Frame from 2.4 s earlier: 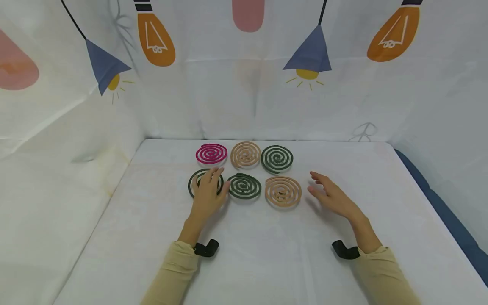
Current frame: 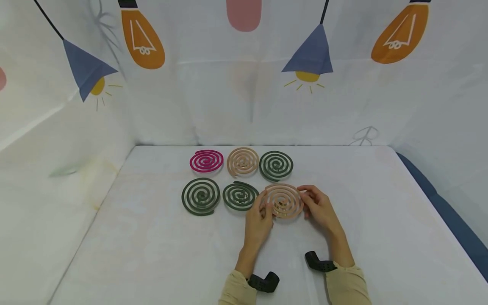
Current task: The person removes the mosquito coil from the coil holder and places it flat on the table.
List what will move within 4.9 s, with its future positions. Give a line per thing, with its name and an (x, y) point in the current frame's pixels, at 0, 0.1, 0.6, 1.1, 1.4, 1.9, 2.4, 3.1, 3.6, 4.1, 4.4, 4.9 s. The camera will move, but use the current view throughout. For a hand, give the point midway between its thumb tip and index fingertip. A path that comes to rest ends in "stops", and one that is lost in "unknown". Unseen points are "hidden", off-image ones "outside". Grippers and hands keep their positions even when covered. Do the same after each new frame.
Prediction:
tan mosquito coil: (283, 201) (283, 202) (285, 201) (285, 200) (286, 201) (285, 198) (285, 196) (285, 194) (285, 195) (289, 195) (290, 192) (298, 180)
left hand: (271, 199) (271, 199) (272, 199) (273, 200) (273, 198) (275, 199) (276, 198) (277, 198) (277, 198) (278, 196) (279, 189) (284, 179)
right hand: (302, 194) (301, 194) (302, 193) (302, 192) (302, 192) (294, 193) (294, 191) (294, 189) (298, 187) (307, 186) (310, 185) (316, 173)

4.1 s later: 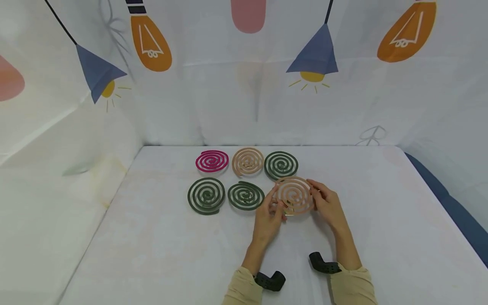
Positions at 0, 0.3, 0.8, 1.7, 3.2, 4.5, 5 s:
tan mosquito coil: (294, 195) (295, 192) (302, 179) (314, 174) (328, 180) (325, 186) (324, 190)
left hand: (282, 196) (284, 189) (289, 178) (301, 175) (316, 181) (312, 187) (311, 190)
right hand: (312, 186) (314, 185) (321, 173) (334, 167) (349, 174) (346, 178) (344, 183)

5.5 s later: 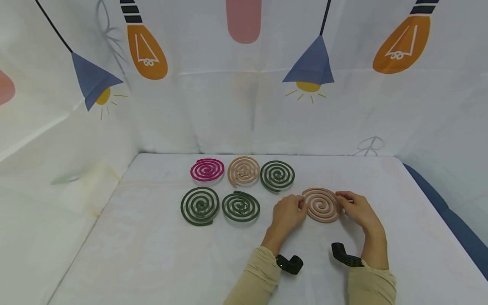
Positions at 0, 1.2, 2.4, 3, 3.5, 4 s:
left hand: (307, 207) (310, 200) (279, 182) (272, 180) (271, 181) (271, 184)
right hand: (341, 197) (341, 195) (319, 184) (307, 183) (302, 178) (296, 177)

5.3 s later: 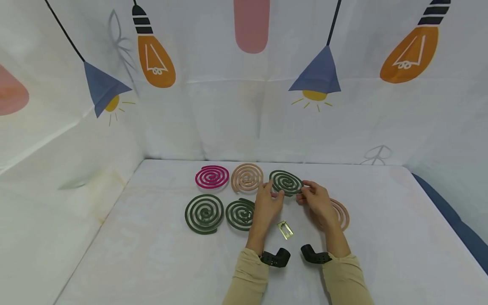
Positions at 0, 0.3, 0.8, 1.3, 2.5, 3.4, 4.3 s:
dark green mosquito coil: (286, 182) (286, 181) (289, 178) (288, 179) (294, 180) (301, 186) (307, 191)
left hand: (279, 186) (279, 185) (279, 183) (275, 183) (280, 184) (286, 185) (292, 190)
right hand: (306, 186) (306, 186) (309, 183) (310, 184) (316, 179) (322, 183) (329, 185)

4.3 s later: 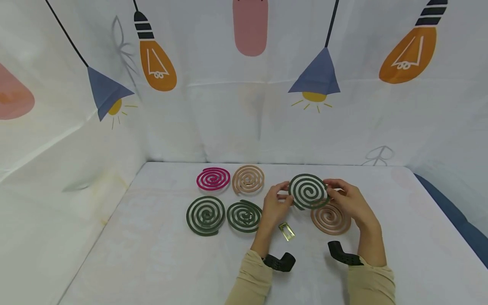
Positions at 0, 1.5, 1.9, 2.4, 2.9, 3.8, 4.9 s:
dark green mosquito coil: (308, 191) (319, 198) (320, 200) (323, 203) (326, 208) (326, 212) (331, 215)
left hand: (293, 191) (305, 199) (306, 201) (309, 203) (312, 206) (312, 211) (317, 214)
right hand: (329, 186) (339, 192) (340, 195) (342, 198) (344, 202) (344, 206) (346, 206)

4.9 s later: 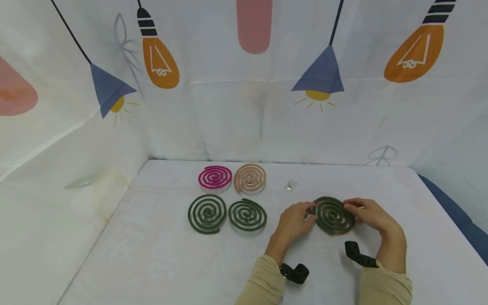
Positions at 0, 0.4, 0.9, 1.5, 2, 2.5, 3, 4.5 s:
left hand: (319, 214) (319, 214) (319, 214) (316, 208) (307, 204) (295, 199) (290, 196) (236, 201)
right hand: (348, 206) (348, 206) (348, 204) (341, 197) (328, 196) (315, 197) (306, 197) (279, 206)

